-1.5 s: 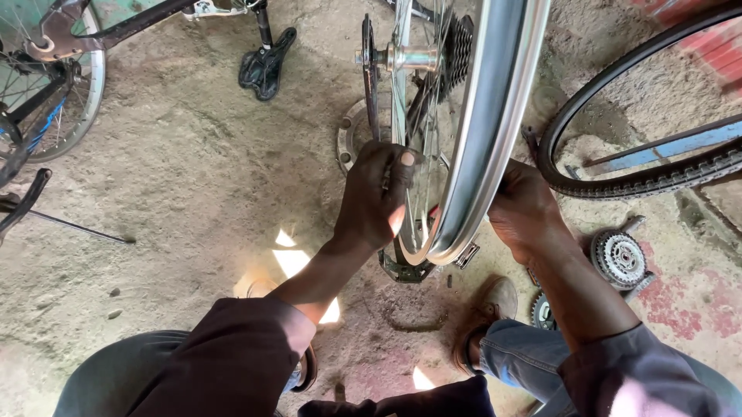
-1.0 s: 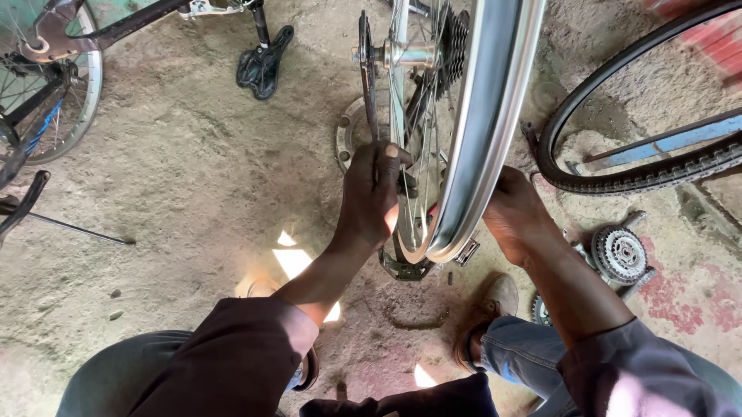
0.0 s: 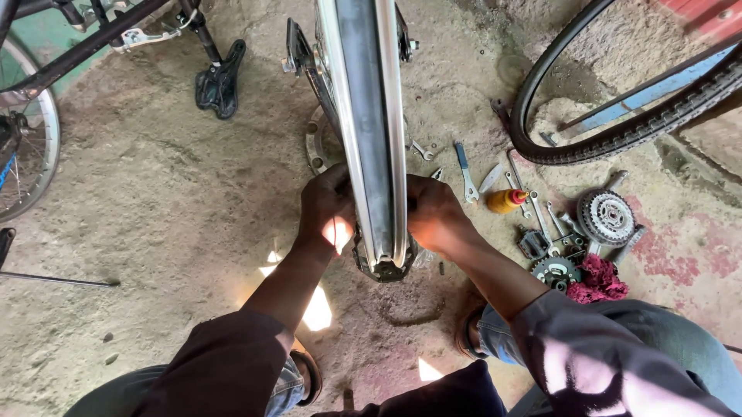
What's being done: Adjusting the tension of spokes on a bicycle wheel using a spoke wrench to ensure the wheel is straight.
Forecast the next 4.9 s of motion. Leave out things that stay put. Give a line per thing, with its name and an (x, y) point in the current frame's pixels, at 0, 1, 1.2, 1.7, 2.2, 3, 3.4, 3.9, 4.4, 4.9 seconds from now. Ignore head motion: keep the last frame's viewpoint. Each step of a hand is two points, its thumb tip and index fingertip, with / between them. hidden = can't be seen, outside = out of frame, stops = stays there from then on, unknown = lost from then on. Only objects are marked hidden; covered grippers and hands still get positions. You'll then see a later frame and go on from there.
silver spoked bicycle wheel without tire: (365, 122) (378, 126) (377, 128) (387, 125) (382, 125) (364, 125) (366, 126) (372, 126) (369, 126) (362, 125)
left hand: (368, 181)/(375, 179) (362, 186)/(365, 179) (362, 189)/(363, 189) (361, 188)/(361, 192) (361, 185)/(363, 183) (373, 197)/(374, 198) (363, 201)/(362, 205) stops
right hand: (390, 189)/(391, 187) (389, 191)/(391, 192) (390, 189)/(391, 190) (388, 203)/(389, 206) (392, 209)/(394, 212) (392, 198)/(394, 204) (394, 196)/(397, 203) (397, 201)/(400, 208) stops

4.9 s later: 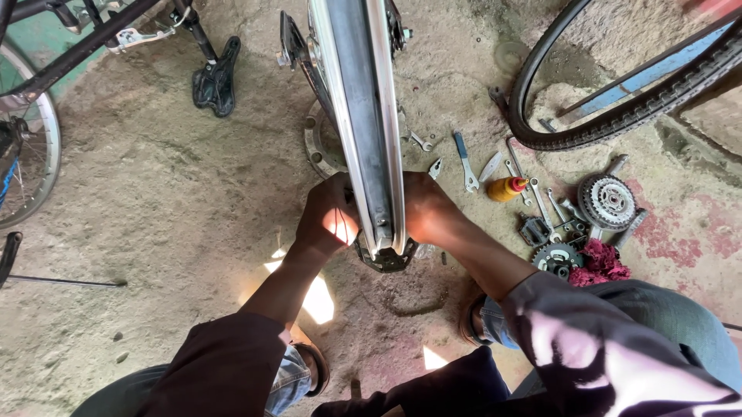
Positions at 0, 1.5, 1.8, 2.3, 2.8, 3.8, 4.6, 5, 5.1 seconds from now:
silver spoked bicycle wheel without tire: (358, 118) (402, 103) (397, 104) (389, 110) (397, 114) (394, 115) (393, 116) (391, 117) (387, 119)
left hand: (364, 195)/(363, 197) (359, 198)/(352, 187) (350, 181)/(352, 191) (360, 220)/(363, 196) (368, 186)/(368, 185) (305, 137)/(329, 153) (314, 138)/(329, 154) (339, 137)/(343, 146) (342, 138)/(346, 140)
right hand: (400, 188)/(402, 197) (410, 177)/(411, 182) (392, 189)/(392, 192) (374, 192)/(374, 196) (412, 180)/(411, 183) (411, 188)/(410, 190) (403, 192)/(403, 193) stops

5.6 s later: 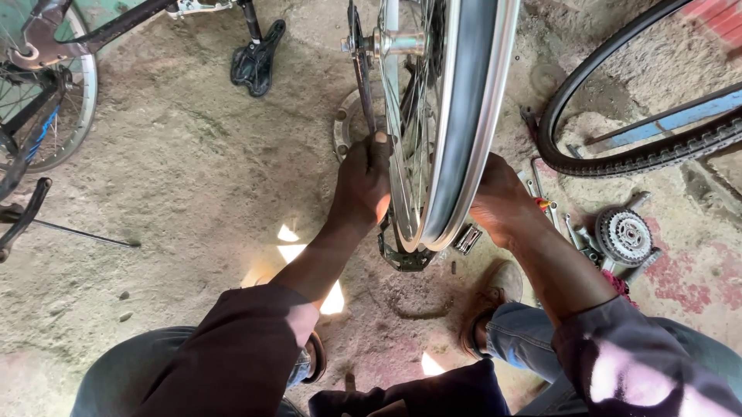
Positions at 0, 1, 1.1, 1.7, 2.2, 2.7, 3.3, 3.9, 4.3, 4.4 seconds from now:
silver spoked bicycle wheel without tire: (450, 116) (388, 106) (388, 108) (450, 110) (454, 112) (447, 115) (442, 118) (437, 120) (432, 117) (431, 116)
left hand: (380, 136)/(392, 150) (395, 153)/(396, 168) (390, 150)/(392, 164) (376, 117)/(408, 136) (375, 118)/(411, 144) (388, 144)/(396, 160) (390, 159)/(395, 162) (398, 169)/(404, 180) (403, 181)/(397, 161) (404, 184)/(398, 163)
right hand: (429, 195)/(430, 196) (435, 210)/(436, 206) (433, 211)/(434, 207) (452, 195)/(463, 199) (448, 192)/(462, 188) (445, 198)/(459, 193) (453, 202)/(460, 207) (465, 199)/(462, 198) (447, 195)/(443, 193) (445, 197)/(440, 195)

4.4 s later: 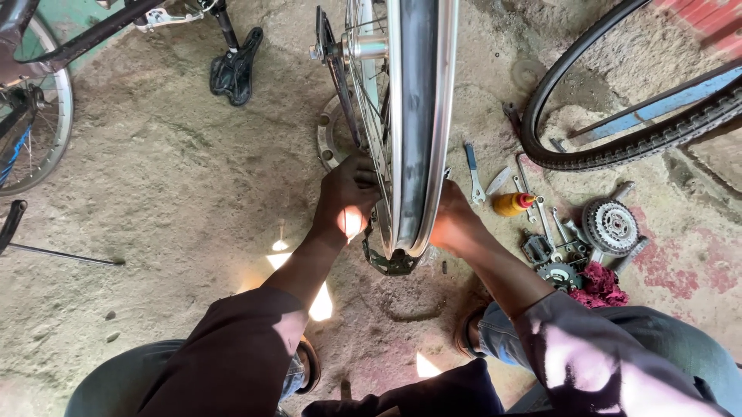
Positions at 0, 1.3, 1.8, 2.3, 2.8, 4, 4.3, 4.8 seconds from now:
silver spoked bicycle wheel without tire: (406, 118) (406, 120) (414, 119) (420, 115) (392, 113) (380, 114) (387, 115) (422, 112)
small metal spoke wrench: hidden (379, 201) (388, 181) (390, 178) hidden hidden hidden (380, 203)
left hand: (382, 188)/(375, 168) (379, 189)/(388, 173) (382, 187)/(389, 172) (383, 186)/(386, 173) (382, 183)/(386, 185) (382, 191)/(383, 194) (385, 208)/(387, 196) (384, 201)/(384, 190)
right hand: (425, 199)/(421, 197) (437, 193)/(424, 194) (419, 202)/(404, 203) (440, 192)/(422, 192) (416, 196)/(396, 191) (422, 183)/(418, 193) (419, 184)/(400, 194) (425, 178)/(413, 186)

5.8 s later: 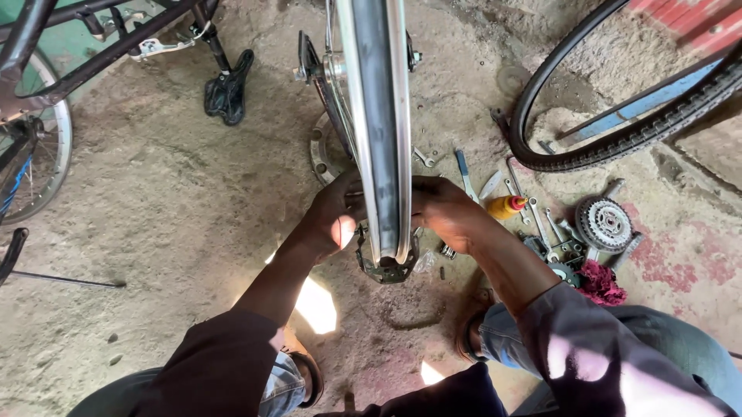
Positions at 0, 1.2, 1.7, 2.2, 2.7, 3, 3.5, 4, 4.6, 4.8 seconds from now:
silver spoked bicycle wheel without tire: (373, 127) (359, 127) (363, 131) (379, 131) (391, 128) (405, 120) stops
left hand: (368, 168)/(373, 176) (383, 206)/(387, 194) (382, 210)/(388, 198) (369, 204)/(369, 203) (370, 201)/(367, 194) (369, 186)/(365, 176) (317, 158)/(343, 169) (330, 166)/(343, 177) (340, 167)/(349, 184) (348, 166)/(357, 175)
right hand: (392, 202)/(389, 196) (390, 208)/(384, 205) (382, 206)/(376, 200) (376, 202)/(375, 193) (369, 196)/(374, 187) (394, 180)/(403, 170) (408, 176)/(414, 161) (410, 180)/(415, 169) (409, 184)/(415, 175) (406, 188)/(414, 178)

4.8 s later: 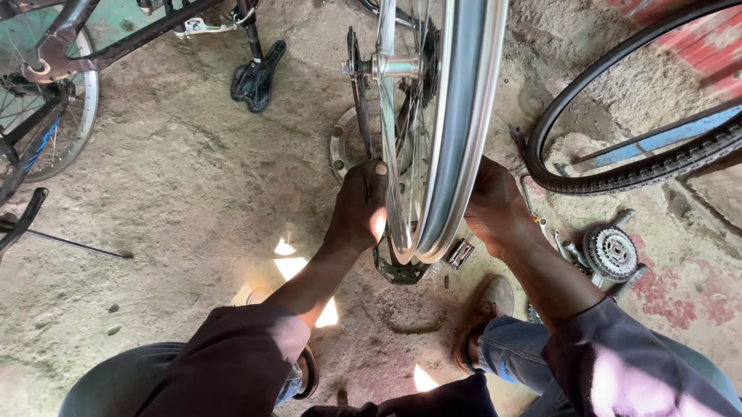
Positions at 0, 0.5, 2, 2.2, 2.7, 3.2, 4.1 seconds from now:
small metal spoke wrench: hidden (340, 130) hidden (371, 185) hidden hidden hidden
left hand: (380, 162)/(384, 172) (345, 141)/(372, 158) (390, 179)/(396, 197) (396, 168)/(384, 171) (396, 174)/(395, 180) (354, 137)/(390, 168) (362, 156)/(368, 169)

